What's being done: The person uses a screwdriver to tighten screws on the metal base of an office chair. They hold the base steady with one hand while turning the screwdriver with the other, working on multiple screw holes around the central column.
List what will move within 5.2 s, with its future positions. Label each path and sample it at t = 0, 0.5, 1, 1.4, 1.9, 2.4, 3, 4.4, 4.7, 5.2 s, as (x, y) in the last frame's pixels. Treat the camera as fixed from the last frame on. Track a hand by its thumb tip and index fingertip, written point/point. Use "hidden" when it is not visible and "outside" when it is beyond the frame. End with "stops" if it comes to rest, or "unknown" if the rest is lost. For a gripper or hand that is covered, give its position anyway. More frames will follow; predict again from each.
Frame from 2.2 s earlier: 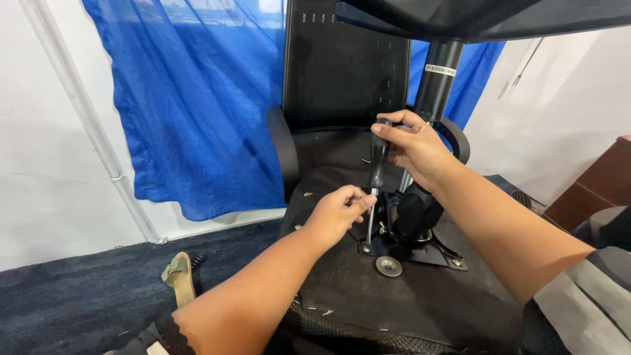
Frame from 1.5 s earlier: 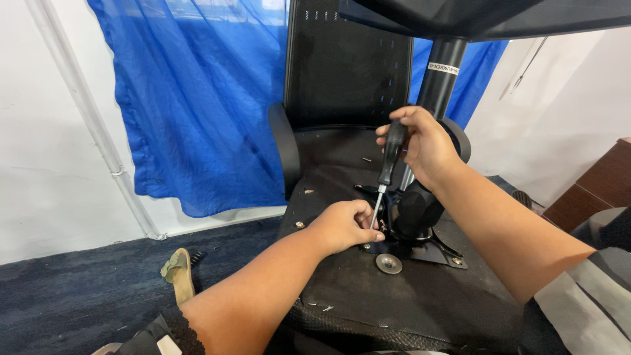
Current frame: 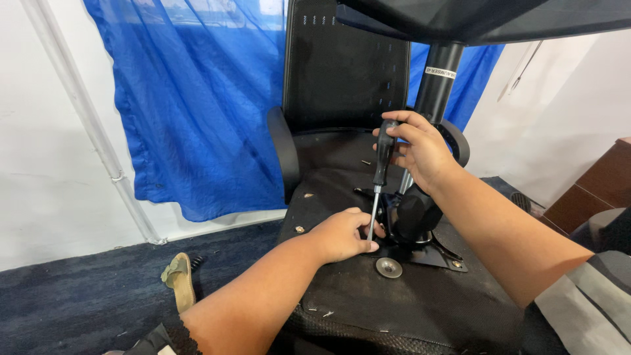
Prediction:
black-handled screwdriver: (380, 177) (378, 178) (381, 180) (378, 178) (375, 179) (373, 181) (371, 180) (367, 180) stops
left hand: (376, 250)/(380, 236) (375, 251)/(378, 240) (375, 250)/(380, 241) (377, 251)/(380, 244) (353, 168)/(362, 170) (373, 156)/(379, 155) (362, 168)/(375, 176) (357, 177)/(375, 183) (363, 179)/(370, 186) (357, 178)/(378, 182)
right hand: (392, 129)/(384, 116) (377, 134)/(381, 115) (373, 136)/(383, 122) (376, 133)/(376, 119) (381, 124)/(370, 114) (380, 129)/(359, 121) (371, 136)/(360, 136) (372, 143)/(353, 136) (369, 143)/(359, 135) (373, 142)/(350, 134)

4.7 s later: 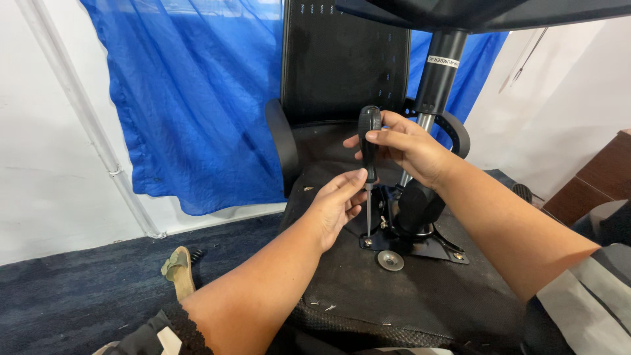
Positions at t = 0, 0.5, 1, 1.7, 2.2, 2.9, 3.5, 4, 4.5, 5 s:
right hand: (369, 133)/(360, 125) (374, 133)/(351, 125) (373, 126)/(362, 133) (375, 123)/(364, 129) (375, 122)/(356, 129) (374, 122)/(363, 128) (376, 120)/(360, 127) (372, 124)/(356, 125) stops

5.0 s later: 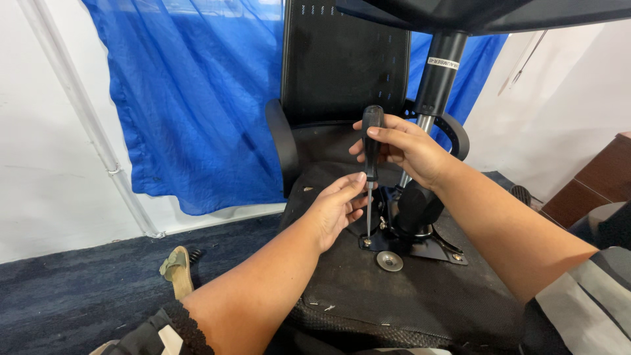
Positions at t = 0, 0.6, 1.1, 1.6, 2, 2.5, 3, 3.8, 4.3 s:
right hand: (373, 129)/(357, 127) (372, 130)/(356, 127) (372, 132)/(354, 127) (370, 133)/(355, 129) (369, 135)/(366, 125) (370, 136)/(361, 127) (379, 135)/(358, 124) (365, 143)/(367, 129) (368, 139)/(368, 133)

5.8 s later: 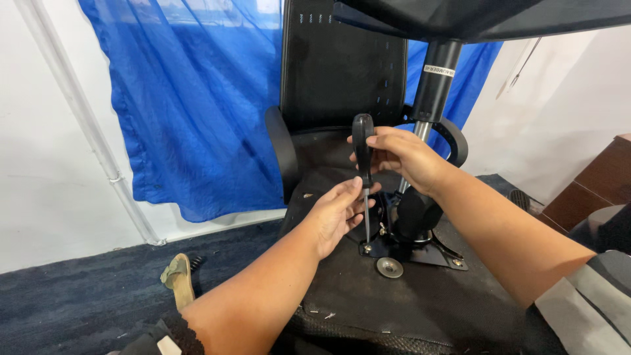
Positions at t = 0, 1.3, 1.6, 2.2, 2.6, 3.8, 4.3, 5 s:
left hand: (356, 177)/(369, 182) (358, 178)/(375, 186) (362, 181)/(369, 184) (361, 179)/(373, 184) (359, 179)/(375, 184) (377, 199)/(375, 192) (364, 254)/(365, 244) (363, 179)/(389, 187)
right hand: (371, 138)/(353, 141) (358, 143)/(350, 139) (360, 142)/(351, 139) (360, 143)/(350, 140) (360, 145)/(349, 141) (364, 138)/(352, 142) (366, 138)/(355, 143) (373, 128)/(353, 141)

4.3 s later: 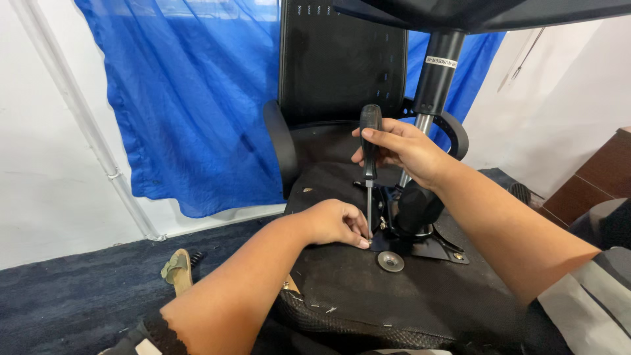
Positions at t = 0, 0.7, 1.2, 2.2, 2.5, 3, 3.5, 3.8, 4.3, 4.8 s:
left hand: (364, 248)/(366, 238) (364, 171)/(390, 181) (359, 169)/(378, 173) (353, 168)/(372, 179) (363, 173)/(372, 175) (358, 174)/(371, 179) (358, 172)/(377, 178) (354, 171)/(379, 176) (359, 172)/(380, 177) (362, 172)/(370, 178)
right hand: (368, 130)/(356, 135) (375, 120)/(354, 133) (376, 120)/(364, 131) (373, 123)/(362, 127) (379, 117)/(353, 124) (373, 123)/(351, 123) (373, 121)/(362, 130) (369, 130)/(360, 131) (369, 134)/(362, 133) (369, 136)/(356, 128)

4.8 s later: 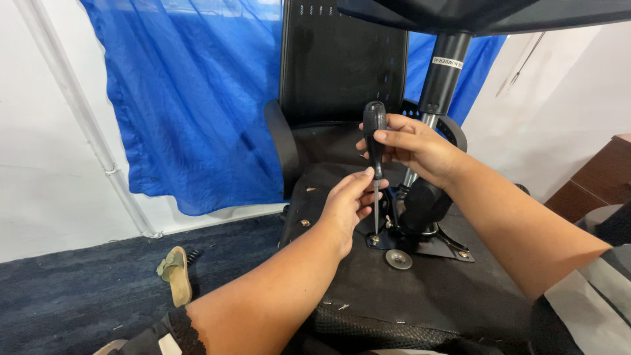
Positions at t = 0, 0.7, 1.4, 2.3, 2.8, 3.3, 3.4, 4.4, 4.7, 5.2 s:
left hand: (369, 170)/(377, 177) (373, 175)/(380, 180) (367, 175)/(379, 181) (369, 175)/(381, 183) (371, 175)/(385, 182) (374, 179)/(384, 183) (374, 178)/(385, 183) (376, 182)/(384, 182) (376, 182)/(384, 183) (380, 187)/(391, 186)
right hand: (378, 134)/(365, 127) (376, 135)/(363, 128) (385, 133)/(363, 132) (378, 130)/(368, 129) (376, 129)/(370, 130) (376, 129)/(371, 131) (376, 128)/(371, 131) (377, 129)/(371, 130) (377, 130)/(372, 128) (385, 138)/(383, 136)

